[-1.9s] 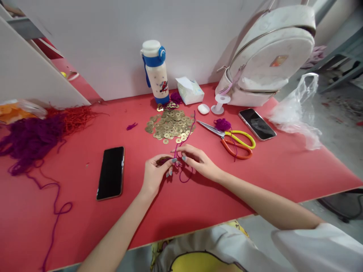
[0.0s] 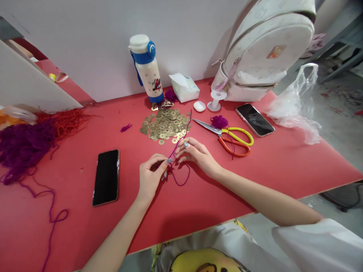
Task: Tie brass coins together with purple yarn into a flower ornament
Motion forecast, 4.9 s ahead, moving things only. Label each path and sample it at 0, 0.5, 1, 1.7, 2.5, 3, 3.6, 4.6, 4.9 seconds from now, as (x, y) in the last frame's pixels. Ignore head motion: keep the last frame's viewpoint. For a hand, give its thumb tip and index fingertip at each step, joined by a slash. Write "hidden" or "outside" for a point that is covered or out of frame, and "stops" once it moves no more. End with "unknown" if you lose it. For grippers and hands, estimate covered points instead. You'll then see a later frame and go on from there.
purple yarn strand: (175, 160) (176, 159) (180, 165) (183, 166) (174, 154) (174, 149) (178, 153) stops
yarn-wrapped brass coin ornament: (163, 164) (164, 162) (171, 173) (167, 170) (150, 162) (155, 163) (163, 165) (164, 166) (166, 166)
left hand: (170, 159)/(170, 164) (167, 159)/(168, 163) (177, 172)/(179, 173) (175, 166)/(176, 169) (160, 156)/(159, 157) (164, 157)/(164, 160) (172, 161)/(172, 164) (175, 162)/(176, 163) (176, 163)/(178, 164)
right hand: (184, 144)/(181, 147) (176, 164)/(174, 161) (177, 159)/(177, 164) (180, 161)/(184, 159) (200, 127)/(199, 118) (169, 170)/(165, 162) (175, 169)/(173, 174) (181, 159)/(177, 166) (182, 150)/(179, 159)

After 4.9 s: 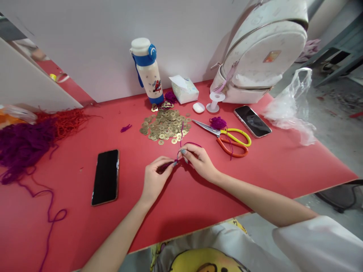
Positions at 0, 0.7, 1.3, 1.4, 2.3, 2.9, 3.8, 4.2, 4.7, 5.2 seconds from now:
purple yarn strand: (178, 156) (177, 161) (177, 164) (177, 164) (178, 161) (178, 162) (176, 158) (177, 152) (178, 157) (181, 160)
left hand: (175, 163)/(178, 164) (172, 163)/(175, 164) (173, 164)/(176, 167) (173, 165)/(177, 168) (172, 163)/(175, 163) (172, 162)/(172, 161) (169, 160)/(169, 160) (170, 160)/(167, 160) (174, 163)/(171, 161) (175, 165)/(174, 162)
right hand: (182, 150)/(178, 159) (177, 159)/(175, 160) (175, 164)/(177, 165) (174, 166)/(178, 165) (175, 164)/(178, 164) (207, 121)/(205, 133) (176, 158)/(177, 159) (174, 169)/(174, 172) (176, 160)/(172, 161) (185, 150)/(185, 162)

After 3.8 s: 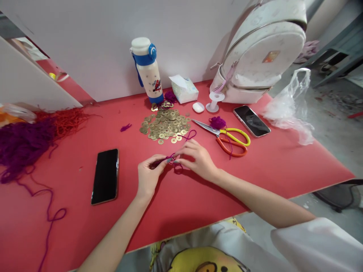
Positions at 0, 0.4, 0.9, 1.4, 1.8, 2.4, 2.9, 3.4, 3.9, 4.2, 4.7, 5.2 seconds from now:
purple yarn strand: (176, 157) (176, 151) (177, 156) (180, 159) (179, 159) (176, 152) (174, 153) (179, 165) (179, 163) (178, 163) (177, 164) (174, 159)
yarn-wrapped brass coin ornament: (159, 162) (159, 162) (162, 164) (165, 164) (164, 166) (161, 165) (168, 169) (170, 179) (163, 176) (161, 175) (161, 171) (161, 166)
left hand: (169, 159)/(168, 159) (170, 160)/(167, 160) (173, 162)/(171, 161) (175, 164)/(174, 162) (173, 163)/(174, 163) (170, 161)/(170, 164) (176, 166)/(177, 169) (174, 176)/(178, 177) (171, 170)/(173, 171) (169, 168)/(171, 170) (172, 166)/(171, 171) (170, 162)/(170, 164)
right hand: (176, 158)/(176, 158) (174, 169)/(173, 172) (176, 159)/(172, 160) (185, 150)/(185, 161) (190, 136)/(192, 138) (169, 172)/(169, 168) (177, 161)/(180, 168) (176, 156)/(179, 170) (176, 168)/(181, 177) (176, 168)/(182, 177) (177, 168)/(177, 175) (174, 163)/(172, 166)

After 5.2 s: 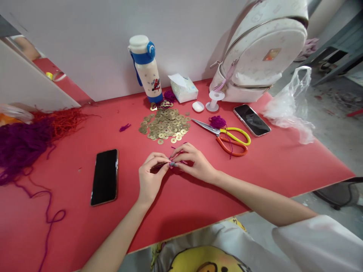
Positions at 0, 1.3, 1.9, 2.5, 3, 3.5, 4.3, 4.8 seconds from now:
purple yarn strand: (174, 159) (176, 150) (176, 153) (177, 156) (176, 161) (177, 162) (177, 160) (179, 157)
yarn-wrapped brass coin ornament: (161, 166) (152, 163) (163, 166) stops
left hand: (170, 162)/(170, 165) (163, 157)/(162, 161) (172, 162)/(173, 163) stops
right hand: (174, 163)/(172, 166) (168, 179)/(162, 165) (177, 164)/(176, 171) (183, 154)/(178, 162) (176, 158)/(176, 160) (174, 162)/(177, 163) (177, 159)/(176, 157) (183, 152)/(184, 152)

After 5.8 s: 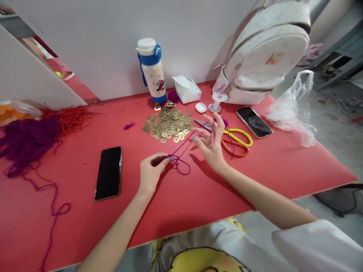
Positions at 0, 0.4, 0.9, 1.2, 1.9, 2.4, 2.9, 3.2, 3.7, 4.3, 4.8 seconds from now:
purple yarn strand: (179, 158) (179, 158) (178, 158) (178, 161) (179, 160) (179, 160) (180, 161) (176, 157) (176, 156) (181, 162) (181, 168)
yarn-wrapped brass coin ornament: (161, 160) (160, 159) (163, 161) (164, 163) (167, 165) (168, 164) (168, 167) (163, 163) (162, 161) (174, 171) (163, 170)
left hand: (172, 157)/(170, 157) (170, 156)/(167, 155) (172, 159)/(172, 158) (175, 161)/(174, 160) (179, 164)/(177, 165) (177, 164)/(176, 161) (180, 164)/(180, 164) (173, 159)/(173, 162) (172, 158)/(172, 160) (181, 168)/(182, 170) (173, 164)/(174, 167)
right hand: (194, 136)/(213, 113) (199, 133)/(196, 127) (176, 164)/(177, 165) (176, 169)/(177, 171) (186, 147)/(181, 154) (193, 141)/(192, 152) (193, 136)/(190, 145) (191, 141)/(189, 140) (180, 161)/(176, 165) (182, 155)/(183, 164) (177, 165)/(178, 171)

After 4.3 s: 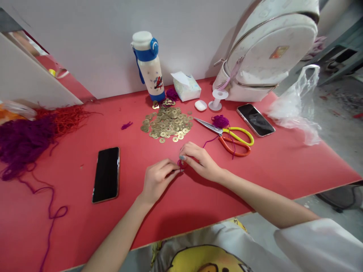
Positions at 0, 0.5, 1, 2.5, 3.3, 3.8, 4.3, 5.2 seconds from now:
purple yarn strand: (180, 163) (180, 169) (185, 165) (176, 157) (178, 146) (179, 150) (180, 157) (179, 164)
yarn-wrapped brass coin ornament: (172, 172) (162, 171) (163, 174) (161, 163) (156, 162) (163, 164) stops
left hand: (180, 169)/(181, 171) (172, 165)/(173, 169) (177, 173)/(176, 175) (172, 159)/(170, 163) (167, 156)/(166, 159) (171, 161)/(172, 162) (174, 161)/(177, 161) (173, 162)/(175, 163)
right hand: (181, 156)/(182, 165) (175, 166)/(177, 171) (200, 139)/(190, 137) (180, 157)/(179, 158) (170, 175)/(166, 165) (176, 165)/(175, 171) (183, 149)/(181, 156) (177, 160)/(177, 160)

